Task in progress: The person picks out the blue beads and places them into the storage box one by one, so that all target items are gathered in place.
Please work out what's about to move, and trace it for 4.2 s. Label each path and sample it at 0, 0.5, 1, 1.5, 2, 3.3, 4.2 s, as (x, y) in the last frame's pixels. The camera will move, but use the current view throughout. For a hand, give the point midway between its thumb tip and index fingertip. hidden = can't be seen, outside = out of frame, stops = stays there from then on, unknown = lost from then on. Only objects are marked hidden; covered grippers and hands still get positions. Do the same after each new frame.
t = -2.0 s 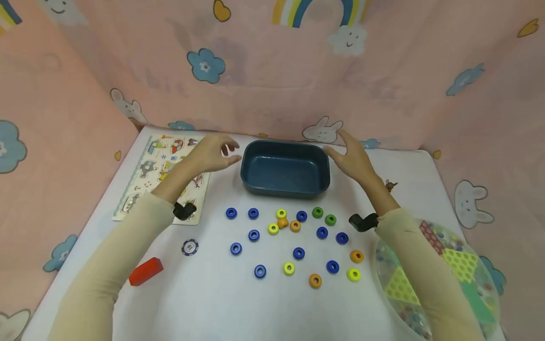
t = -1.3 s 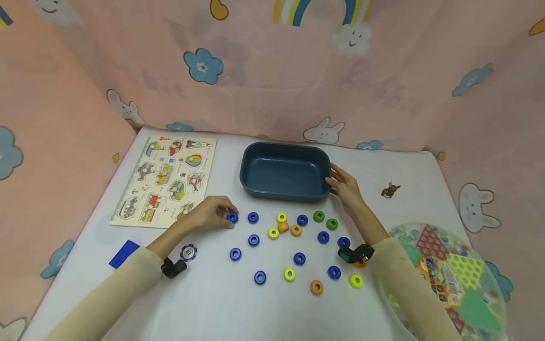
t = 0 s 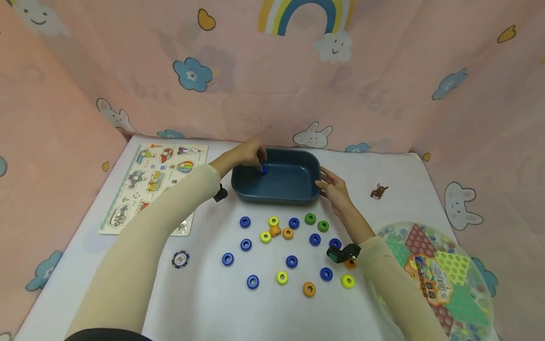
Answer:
blue ring bead: (245, 222) (245, 222) (245, 223) (254, 195) (274, 165) stops
blue ring bead: (227, 259) (227, 259) (227, 259) (227, 259) (227, 259) (226, 257) (264, 175)
left hand: (265, 165) (250, 192) (248, 226) (257, 197) (275, 166) (230, 258) (266, 178)

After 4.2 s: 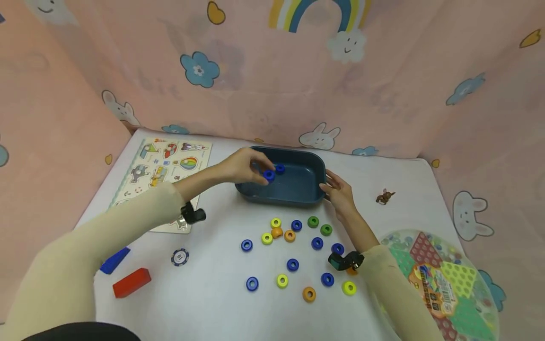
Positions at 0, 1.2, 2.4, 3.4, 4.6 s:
blue ring bead: (269, 176) (289, 173) stops
blue ring bead: (247, 245) (247, 245) (254, 223) (304, 171) (303, 170)
left hand: (271, 179) (265, 192) (257, 226) (305, 169) (256, 291)

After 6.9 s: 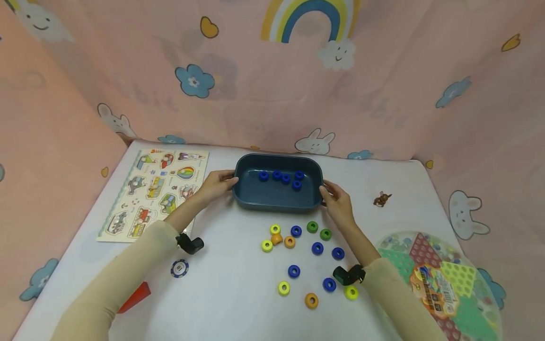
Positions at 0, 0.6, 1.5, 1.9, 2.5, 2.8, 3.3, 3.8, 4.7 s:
blue ring bead: (295, 231) (296, 231) (283, 193) (258, 176) (257, 186) stops
blue ring bead: (294, 271) (294, 271) (294, 271) (294, 271) (294, 271) (294, 271) (294, 271) (298, 251) (270, 184)
right hand: (324, 184) (297, 235) (282, 195) (257, 179) (267, 178) (289, 204) (293, 272) (295, 253) (270, 182)

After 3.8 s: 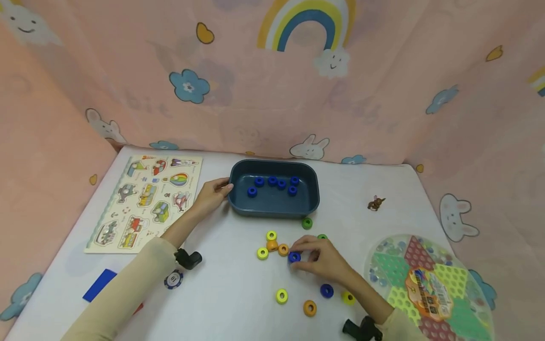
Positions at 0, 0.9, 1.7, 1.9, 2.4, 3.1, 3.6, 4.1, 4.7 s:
blue ring bead: (295, 257) (266, 189) stops
blue ring bead: (316, 255) (316, 255) (316, 255) (316, 255) (317, 255) (299, 201) (277, 190) stops
right hand: (292, 259) (265, 188) (307, 222) (317, 246) (317, 257) (298, 204) (276, 189) (307, 193) (335, 264)

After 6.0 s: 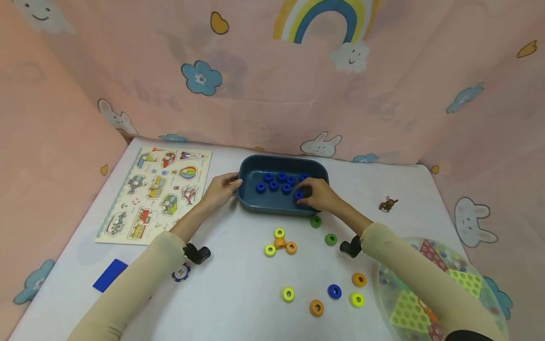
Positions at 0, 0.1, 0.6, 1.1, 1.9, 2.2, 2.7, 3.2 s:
blue ring bead: (335, 292) (335, 292) (335, 292) (336, 294) (321, 247) (295, 202) (275, 196) (276, 197)
right hand: (298, 197) (297, 197) (321, 224) (333, 303) (321, 251) (294, 206) (276, 192) (322, 180)

